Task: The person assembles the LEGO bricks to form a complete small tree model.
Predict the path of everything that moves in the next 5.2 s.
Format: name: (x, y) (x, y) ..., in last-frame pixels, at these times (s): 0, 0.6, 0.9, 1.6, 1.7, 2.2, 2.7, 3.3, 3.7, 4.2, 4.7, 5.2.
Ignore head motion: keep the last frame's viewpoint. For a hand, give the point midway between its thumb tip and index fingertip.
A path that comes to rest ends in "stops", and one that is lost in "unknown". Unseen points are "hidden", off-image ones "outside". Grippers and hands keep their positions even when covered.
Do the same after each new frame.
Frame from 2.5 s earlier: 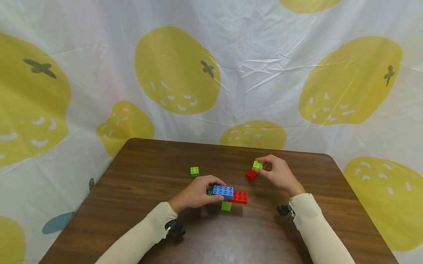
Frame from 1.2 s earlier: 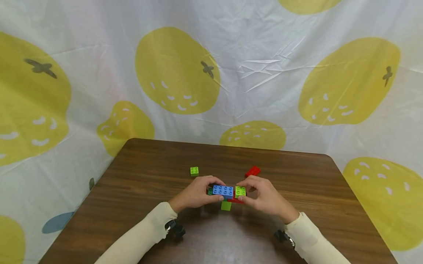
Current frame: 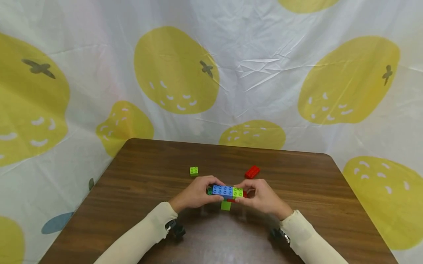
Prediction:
red rectangular brick: (252, 172) (252, 172) (252, 172) (252, 172) (252, 171) (252, 172) (253, 176) (251, 176) (249, 173) (244, 175) (236, 181) (230, 186)
right hand: (235, 192) (237, 186) (240, 180) (247, 168) (248, 167) (249, 169) (251, 174) (249, 173) (246, 171) (240, 173) (233, 179) (227, 184)

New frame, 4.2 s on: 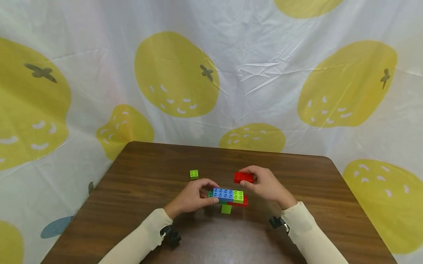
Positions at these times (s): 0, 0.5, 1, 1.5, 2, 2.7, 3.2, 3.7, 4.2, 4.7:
red rectangular brick: (244, 177) (237, 184) (231, 189) stops
right hand: (241, 175) (233, 182) (227, 187) (226, 188) (225, 189) (226, 190) (228, 190) (228, 192) (227, 191) (232, 188)

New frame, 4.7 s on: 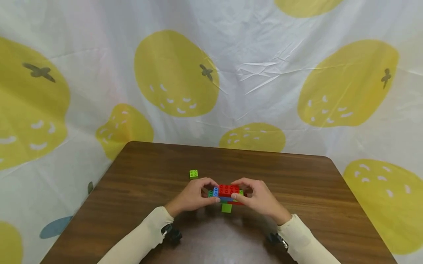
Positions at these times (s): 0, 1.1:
left hand: (222, 190) (201, 168)

